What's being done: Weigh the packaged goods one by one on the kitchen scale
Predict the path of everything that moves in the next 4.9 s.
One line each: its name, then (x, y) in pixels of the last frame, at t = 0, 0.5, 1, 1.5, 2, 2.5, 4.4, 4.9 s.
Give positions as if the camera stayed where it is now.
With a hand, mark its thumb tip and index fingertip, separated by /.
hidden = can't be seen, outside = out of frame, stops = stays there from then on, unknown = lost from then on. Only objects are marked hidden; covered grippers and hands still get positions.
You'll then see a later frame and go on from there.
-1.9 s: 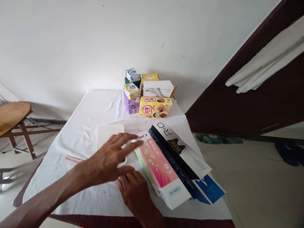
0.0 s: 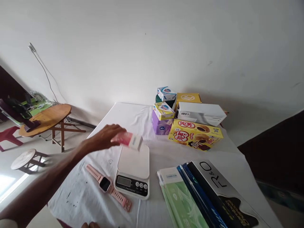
pink toothpaste box: (127, 139) (122, 115) (121, 117) stops
light green toothpaste box: (180, 201) (180, 201) (180, 201) (180, 201) (186, 224) (135, 170) (121, 112) (123, 112)
left hand: (119, 142)/(126, 133) (118, 118)/(122, 112) (135, 146)/(135, 140) (136, 159)/(136, 150) (176, 208)/(212, 219) (133, 176)/(147, 167) (119, 118)/(121, 109) (121, 120)/(122, 109)

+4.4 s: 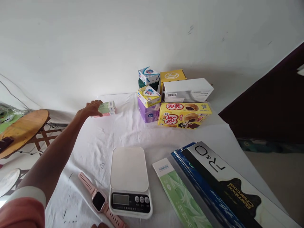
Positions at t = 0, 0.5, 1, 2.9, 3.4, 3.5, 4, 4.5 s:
light green toothpaste box: (181, 198) (181, 198) (190, 215) (97, 102) (99, 105) stops
black and white R&O toothpaste box: (230, 187) (230, 187) (230, 187) (230, 187) (230, 187) (230, 187) (246, 201) (143, 173)
left hand: (102, 116)/(103, 105) (105, 117)/(103, 105) (168, 199)/(195, 194) (94, 107)/(96, 98) (99, 108)/(100, 94) (107, 109)/(108, 98) (220, 191)/(267, 193) (136, 179)/(143, 173)

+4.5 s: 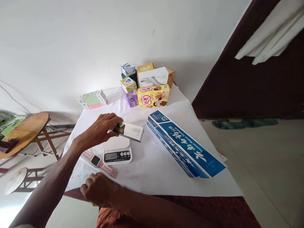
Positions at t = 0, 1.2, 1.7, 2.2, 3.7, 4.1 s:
black and white R&O toothpaste box: (123, 129) (108, 134) (92, 109) (91, 112) stops
blue toothpaste box: (185, 141) (185, 141) (185, 141) (185, 141) (110, 134) (109, 134)
left hand: (118, 131)/(121, 126) (106, 139)/(109, 133) (91, 113)/(93, 109) (103, 111)/(105, 103) (104, 139)/(110, 125) (110, 143)/(115, 126)
right hand: (89, 195)/(89, 191) (103, 183)/(110, 187) unknown

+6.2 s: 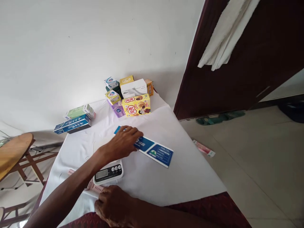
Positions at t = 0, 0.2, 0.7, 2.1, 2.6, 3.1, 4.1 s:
blue toothpaste box: (144, 145) (110, 144) (99, 154) (71, 118) (65, 120) stops
yellow and white soap box: (113, 97) (113, 97) (113, 97) (113, 97) (113, 97) (113, 97) (106, 153)
left hand: (138, 148)/(143, 139) (106, 150)/(111, 141) (97, 161)/(102, 140) (71, 122)/(72, 114) (109, 113)/(105, 100) (118, 106)/(110, 91) (108, 169)/(105, 141)

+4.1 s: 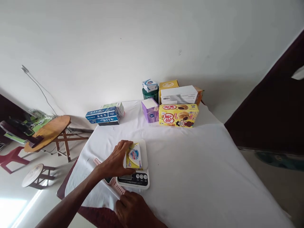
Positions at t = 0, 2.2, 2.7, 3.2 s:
yellow and white soap box: (133, 156) (110, 104) stops
blue and white soap box: (150, 85) (150, 85) (150, 83) (132, 142)
left hand: (133, 173)/(135, 144) (158, 91)/(155, 79) (155, 90)/(149, 79) (134, 154)/(138, 128)

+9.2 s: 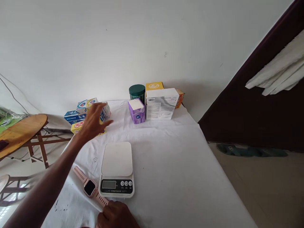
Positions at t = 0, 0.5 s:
left hand: (112, 120)/(108, 105) (158, 105)/(157, 92)

